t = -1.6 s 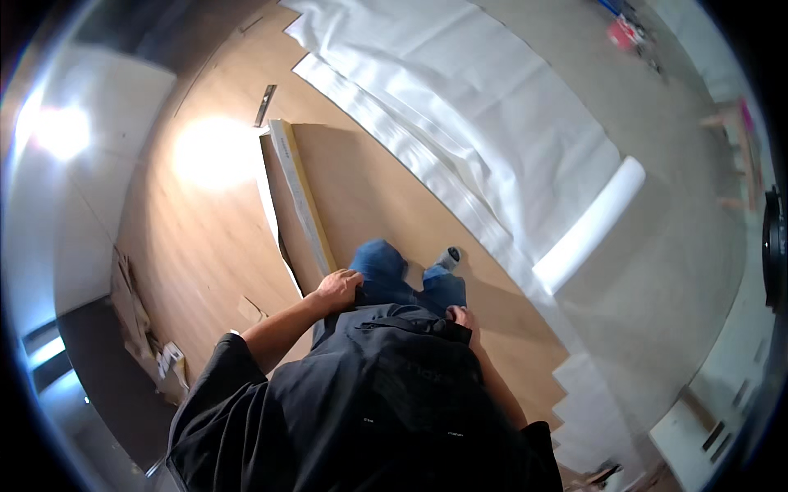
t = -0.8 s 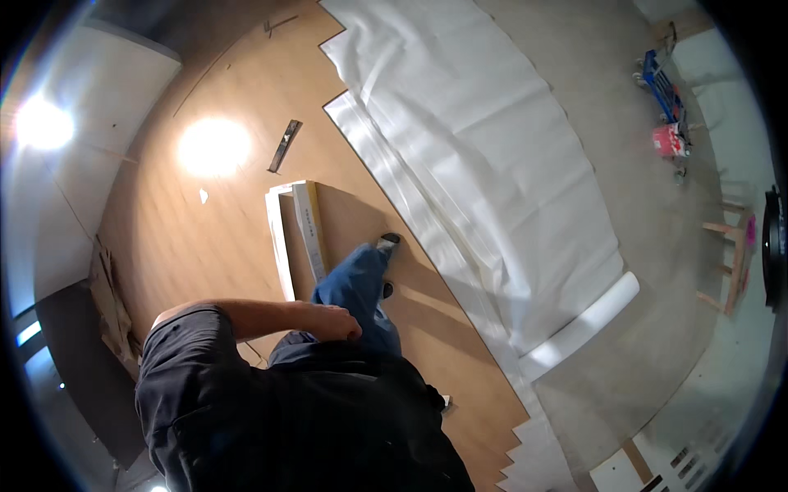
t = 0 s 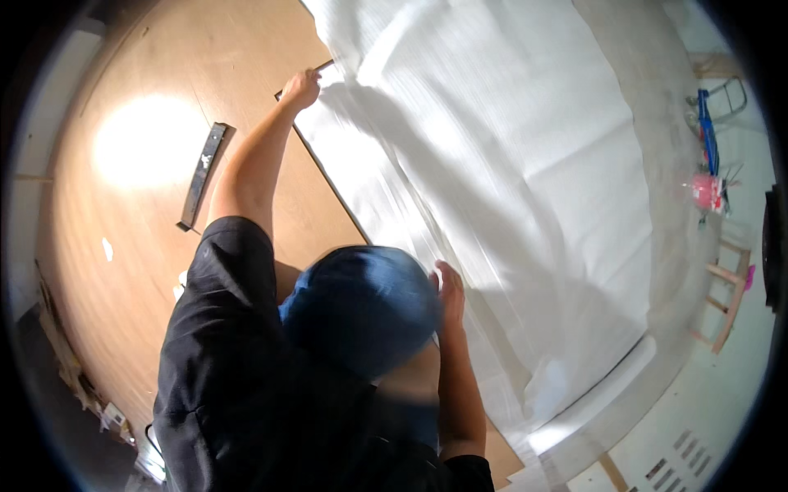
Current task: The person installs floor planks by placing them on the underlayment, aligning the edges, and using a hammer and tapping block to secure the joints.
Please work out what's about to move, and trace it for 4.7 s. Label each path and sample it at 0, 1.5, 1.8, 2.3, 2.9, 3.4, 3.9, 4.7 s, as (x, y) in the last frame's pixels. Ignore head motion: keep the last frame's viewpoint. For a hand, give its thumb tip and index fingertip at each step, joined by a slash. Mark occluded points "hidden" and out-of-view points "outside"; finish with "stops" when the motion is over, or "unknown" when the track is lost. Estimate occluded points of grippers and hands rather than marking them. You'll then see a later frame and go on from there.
white foam underlayment sheet with rolled end: (517, 184) (527, 124) (527, 128) (511, 149) (500, 157) (490, 186) (491, 219) (491, 219)
left hand: (312, 83)/(321, 79) (348, 63)/(349, 59) (348, 63)/(352, 59) (346, 66)/(347, 60) (346, 70)/(347, 64) (363, 107)/(369, 90) (355, 114)/(363, 99) (557, 303)/(577, 286)
right hand: (434, 277)/(440, 267) (432, 143)/(441, 121) (423, 144)/(431, 122) (399, 167)/(406, 143) (404, 172)/(398, 150) (408, 207)/(410, 190) (444, 353)/(455, 345) (397, 428)/(403, 425)

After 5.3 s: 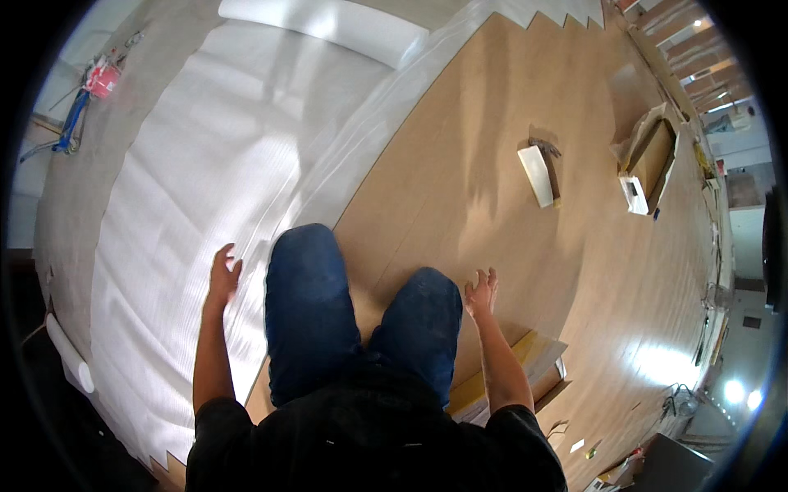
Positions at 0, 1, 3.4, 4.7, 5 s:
white foam underlayment sheet with rolled end: (191, 197) (306, 48) (185, 330) stops
long cardboard plank box: (517, 375) (517, 375) (406, 484) outside outside
light oak floor plank: hidden hidden (408, 456) (410, 428) (413, 435)
left hand: (239, 263)/(230, 243) (400, 36)/(390, 25) (393, 416)/(389, 418) (427, 429)/(449, 428) (425, 445)/(442, 451)
right hand: (469, 283)/(479, 270) (467, 124)/(486, 120) (387, 116)/(388, 111) (320, 203)/(311, 195) (320, 214)/(312, 205)

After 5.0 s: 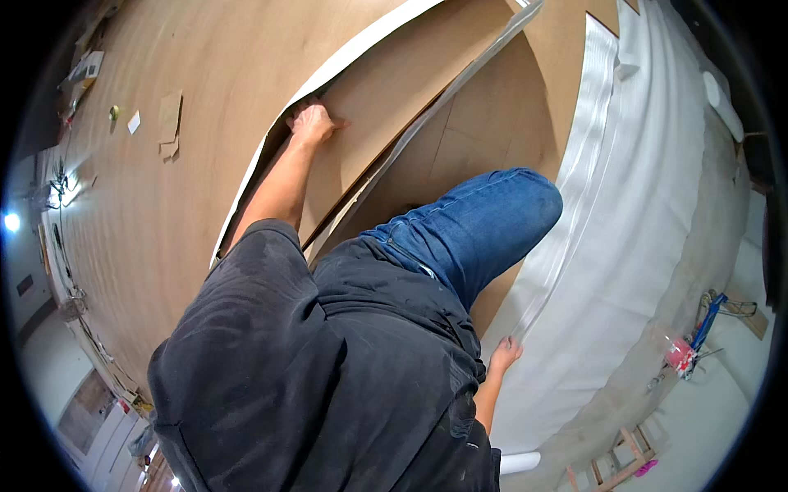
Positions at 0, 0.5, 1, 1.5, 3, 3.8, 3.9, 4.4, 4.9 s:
light oak floor plank: (363, 123) (368, 107) (357, 124) (411, 146) (583, 293) (563, 252) (569, 258) (564, 272) (555, 262)
left hand: (348, 125)/(317, 111) (341, 116)/(306, 104) (332, 100)/(323, 113) (364, 62)/(362, 87) (511, 269)/(548, 256) (509, 274)/(549, 272) (511, 268)/(554, 254) (497, 270)/(540, 254) (503, 273)/(544, 265)
right hand: (503, 338)/(509, 338) (485, 345)/(489, 344) (494, 337)/(497, 336) (512, 263)/(511, 236) (554, 360)/(591, 346) (575, 342)/(593, 321) (574, 346)/(595, 326) (568, 351)/(588, 331) (572, 353)/(586, 331)

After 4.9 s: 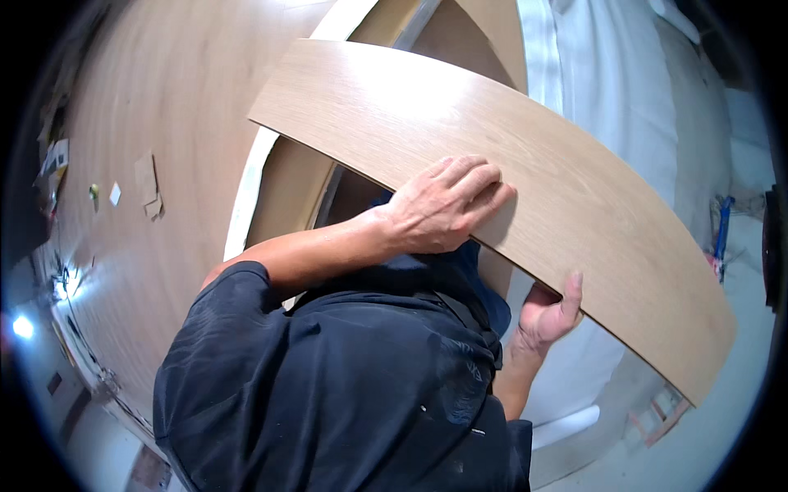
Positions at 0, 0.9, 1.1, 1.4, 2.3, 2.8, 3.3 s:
light oak floor plank: (517, 178) (507, 155) (500, 112) (413, 35) (258, 97) (232, 61) (232, 61)
light oak floor plank: (289, 191) (289, 191) (289, 191) (289, 191) (289, 191) (289, 191) (368, 68)
left hand: (474, 211)/(510, 187) (485, 229)/(513, 209) (602, 256)/(600, 230) (309, 49)/(307, 30) (220, 123)/(219, 123) (350, 103)/(346, 84) (358, 116)/(349, 88)
right hand: (578, 275)/(587, 251) (598, 283)/(596, 258) (636, 264)/(610, 212) (596, 210)/(611, 162) (573, 309)/(575, 306) (547, 293)/(550, 288) (527, 292)/(531, 288)

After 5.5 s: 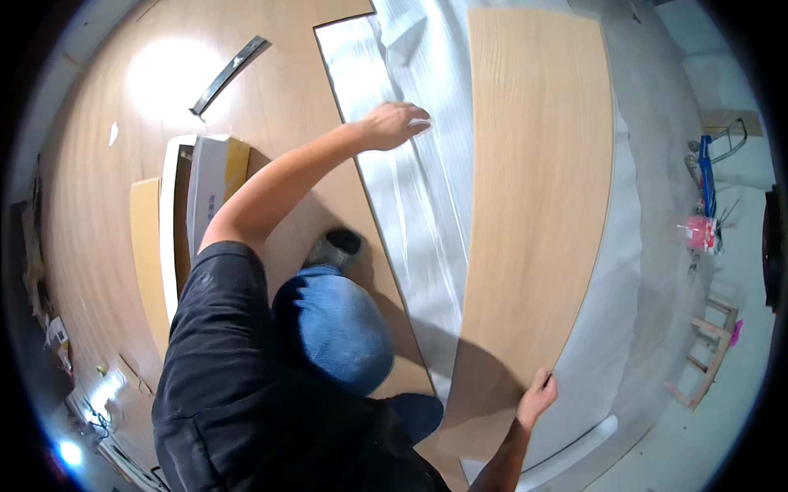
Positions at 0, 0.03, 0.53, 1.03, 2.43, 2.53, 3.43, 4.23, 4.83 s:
white foam underlayment sheet with rolled end: (616, 295) (616, 295) (465, 105) (446, 99) (551, 279) stops
light oak floor plank: (532, 221) (525, 236) (545, 251) (524, 198) (454, 130) (431, 130) (401, 141) (390, 188) (397, 225)
left hand: (429, 126)/(424, 119) (426, 107)/(420, 98) (406, 57)/(390, 37) (411, 54)/(399, 37) (387, 67)/(393, 75) (371, 72)/(372, 84) (347, 88)/(335, 102) (433, 125)/(424, 125) (410, 102)/(404, 97)
right hand: (550, 361)/(547, 375) (543, 368)/(539, 382) (505, 385)/(494, 398) (527, 312)/(519, 334) (502, 210)/(506, 225) (486, 193)/(494, 209) (450, 188)/(464, 207) (452, 253)/(464, 253) (449, 327)/(469, 324)

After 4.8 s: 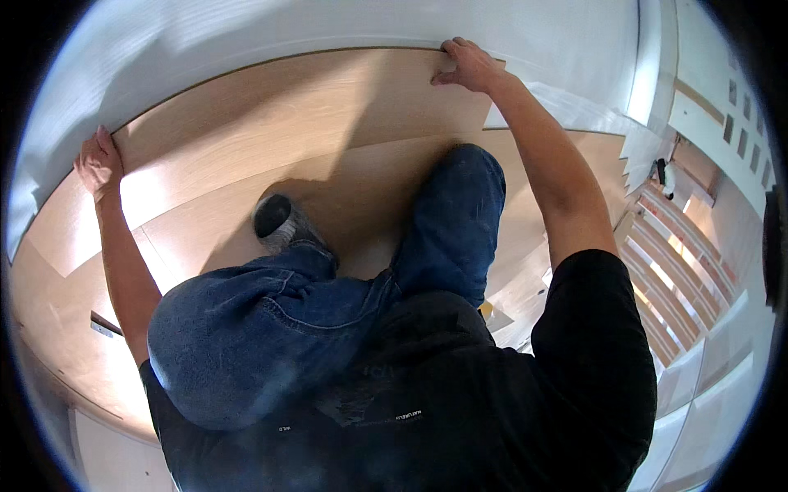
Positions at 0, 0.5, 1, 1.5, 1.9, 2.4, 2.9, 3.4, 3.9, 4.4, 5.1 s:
light oak floor plank: (271, 117) (266, 111) (394, 133) stops
claw hammer: hidden (568, 229) (568, 229) (567, 223) (557, 221) (553, 223) (604, 217) (357, 215) (416, 71) outside outside
white tapping block: hidden (560, 222) (560, 222) (560, 222) (552, 212) (564, 227) (607, 213) (295, 132) (211, 67) (201, 67) (198, 74)
left hand: (107, 126)/(104, 130) (108, 129)/(103, 129) (185, 166)/(177, 156) (233, 290)/(213, 277) (172, 369)/(163, 356) (339, 369)/(320, 360) (396, 210)/(379, 187) (212, 85)/(218, 64) (123, 86)/(129, 75) (123, 91)/(116, 80) (124, 91)/(123, 80)
right hand: (440, 79)/(448, 49) (485, 138)/(499, 123) (489, 244)/(492, 246) (546, 223)/(549, 225) (541, 217)/(535, 218) (538, 209)/(534, 212) (585, 210)/(594, 192) (395, 152)/(393, 131) (445, 82)/(451, 64) outside outside

